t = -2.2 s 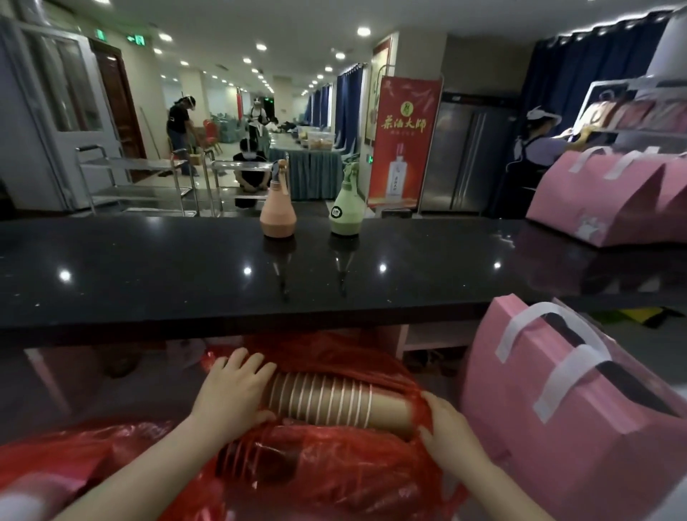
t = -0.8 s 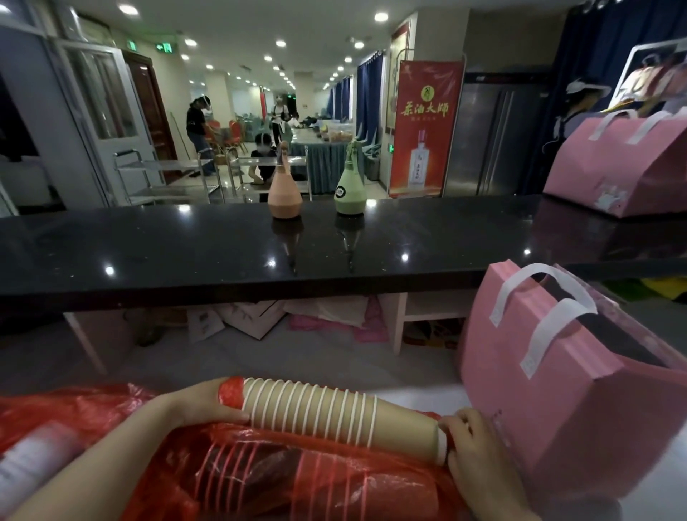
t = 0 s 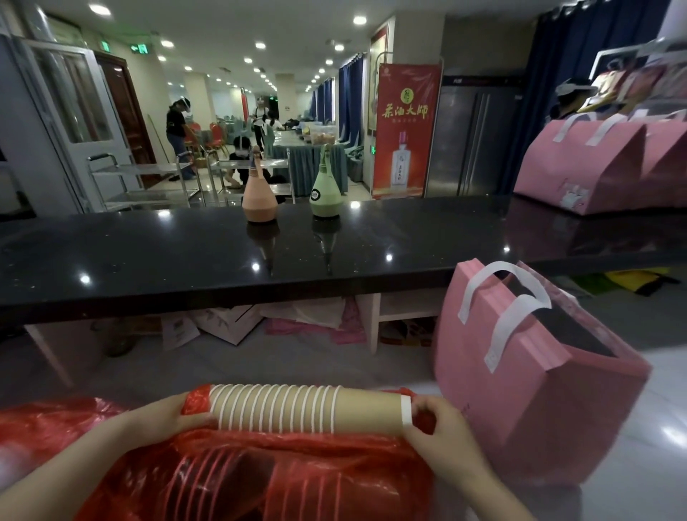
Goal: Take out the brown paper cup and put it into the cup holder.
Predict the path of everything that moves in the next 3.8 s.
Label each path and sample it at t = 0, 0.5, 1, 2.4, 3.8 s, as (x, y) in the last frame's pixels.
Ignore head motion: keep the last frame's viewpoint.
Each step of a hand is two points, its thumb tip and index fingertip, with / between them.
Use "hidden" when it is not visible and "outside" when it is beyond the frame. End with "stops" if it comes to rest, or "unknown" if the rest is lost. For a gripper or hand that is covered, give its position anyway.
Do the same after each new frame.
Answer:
tall stack of brown paper cups: (311, 410) (309, 404) (315, 408) (337, 364) hidden
red plastic bag: (279, 467) (274, 471) (276, 474) (265, 451) hidden
left hand: (220, 418)/(220, 407) (217, 418)/(216, 409) (222, 416)/(218, 406) (198, 370)/(203, 333) unknown
right hand: (404, 429)/(408, 420) (406, 425)/(404, 410) (394, 443)/(412, 392) (431, 368)/(421, 360) unknown

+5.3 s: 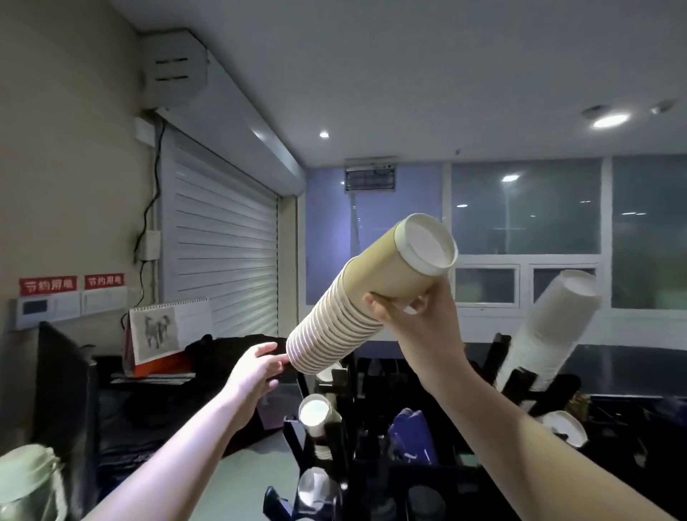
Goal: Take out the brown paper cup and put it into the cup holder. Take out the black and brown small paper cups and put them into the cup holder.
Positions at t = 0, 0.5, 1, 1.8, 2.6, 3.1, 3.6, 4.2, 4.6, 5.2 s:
tall stack of brown paper cups: (363, 295) (333, 284) (317, 299) (315, 327) hidden hidden hidden hidden hidden hidden
left hand: (278, 364)/(278, 344) (279, 328)/(298, 344) (301, 341)/(315, 363) (278, 379)/(287, 339) (607, 513)/(626, 467) unknown
right hand: (362, 301)/(399, 263) (328, 275)/(355, 254) (304, 292)/(333, 269) (304, 340)/(323, 309) outside unknown

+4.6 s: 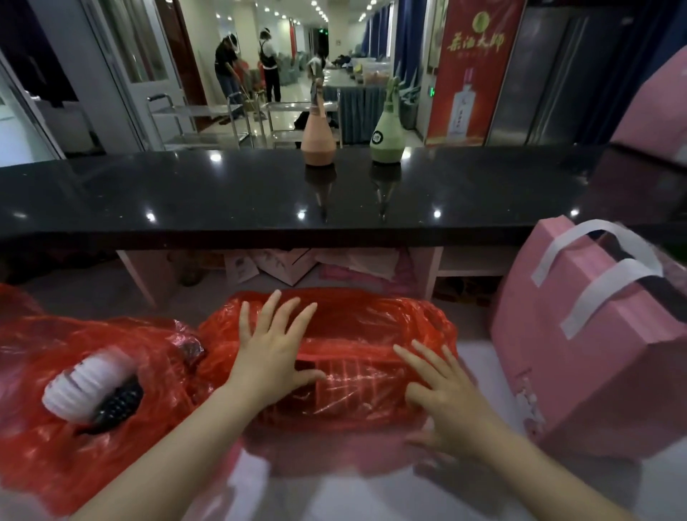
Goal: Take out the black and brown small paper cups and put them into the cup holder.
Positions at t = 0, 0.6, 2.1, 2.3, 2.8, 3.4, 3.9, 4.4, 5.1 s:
short stack of ribbed brown cups: (360, 385) (363, 381) (385, 368) (393, 353) (405, 358) (397, 375) (389, 325) (339, 329) outside
short stack of black paper cups: (290, 393) (292, 385) (297, 394) (299, 405) (303, 352) (268, 317) (261, 307) (215, 318) hidden
red plastic bag: (333, 360) (335, 380) (359, 401) stops
left hand: (325, 372)/(312, 307) (310, 387)/(313, 338) (301, 420)/(297, 362) (294, 439)/(287, 371) (307, 385)/(303, 334) (267, 322)/(263, 304) (249, 302)/(253, 293) (175, 307)/(226, 312) unknown
right hand: (409, 442)/(420, 411) (400, 399)/(392, 383) (402, 405)/(389, 341) (405, 396)/(407, 333) (417, 399)/(419, 340) (411, 412)/(397, 348) (390, 364)/(408, 320) (335, 362)/(343, 334) outside

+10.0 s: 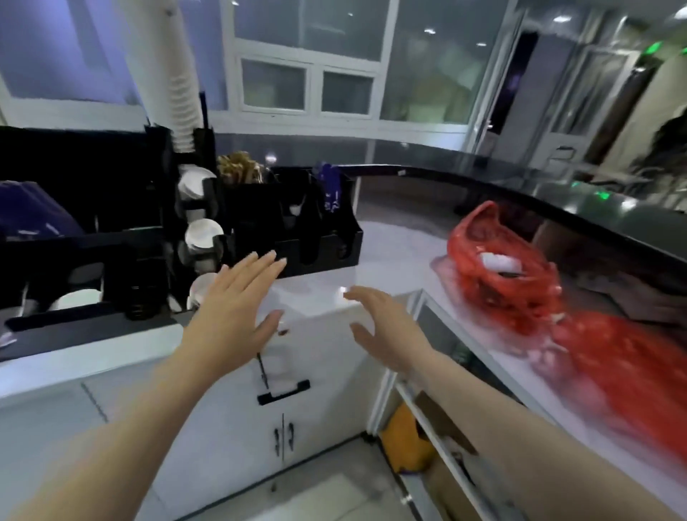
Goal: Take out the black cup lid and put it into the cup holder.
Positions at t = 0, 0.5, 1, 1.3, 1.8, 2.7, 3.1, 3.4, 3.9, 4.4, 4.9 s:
red plastic bag with loop handle: (502, 271) (502, 271) (512, 276) (498, 284) (501, 293) (506, 278) (507, 280) (504, 285) (512, 277) (517, 276) (518, 272)
large stack of black cup lids: hidden (520, 277) (520, 277) (520, 277) (523, 290) (519, 276) (508, 274) (504, 278) (517, 278) (516, 278) (523, 280)
left hand: (278, 309)/(282, 258) (475, 295)/(484, 263) (515, 257)/(524, 254) (520, 266)/(524, 259) (510, 291)/(531, 277) (510, 276)/(509, 256) (493, 290)/(485, 265) (482, 303)/(479, 276) (475, 285)/(496, 274) (495, 275)/(492, 272) (511, 270)/(505, 260)
right hand: (351, 321)/(344, 291) (560, 334)/(551, 316) (591, 280)/(583, 271) (529, 261)/(550, 256) (566, 292)/(562, 283) (538, 272)/(536, 270) (503, 275)/(514, 260) (499, 282)/(506, 270) (506, 282)/(508, 270) (501, 278)/(510, 273) (519, 279)/(517, 270)

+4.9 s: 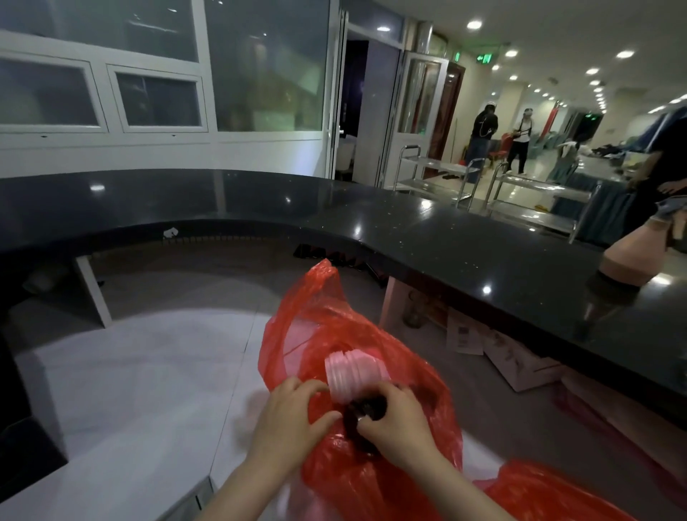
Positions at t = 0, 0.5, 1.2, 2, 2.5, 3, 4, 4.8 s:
large stack of black cup lids: (368, 414) (358, 371) (362, 371) (370, 331) (353, 321) (336, 318) (336, 326) (320, 355)
small stack of black cup lids: hidden hidden (397, 420) (397, 420) (397, 420) (397, 420) (403, 409) (390, 356)
left hand: (342, 411)/(333, 385) (361, 366)/(337, 329) (359, 366)/(363, 353) (382, 370)/(372, 313) (357, 324)/(351, 298) (338, 312)/(340, 298) (336, 329)/(333, 302) (320, 347)/(322, 334)
right hand: (360, 418)/(358, 392) (352, 398)/(358, 329) (381, 381)/(371, 372) (371, 324)/(388, 307) (361, 338)/(356, 300) (340, 345)/(341, 304) (396, 462)/(415, 431) (396, 380)/(396, 356)

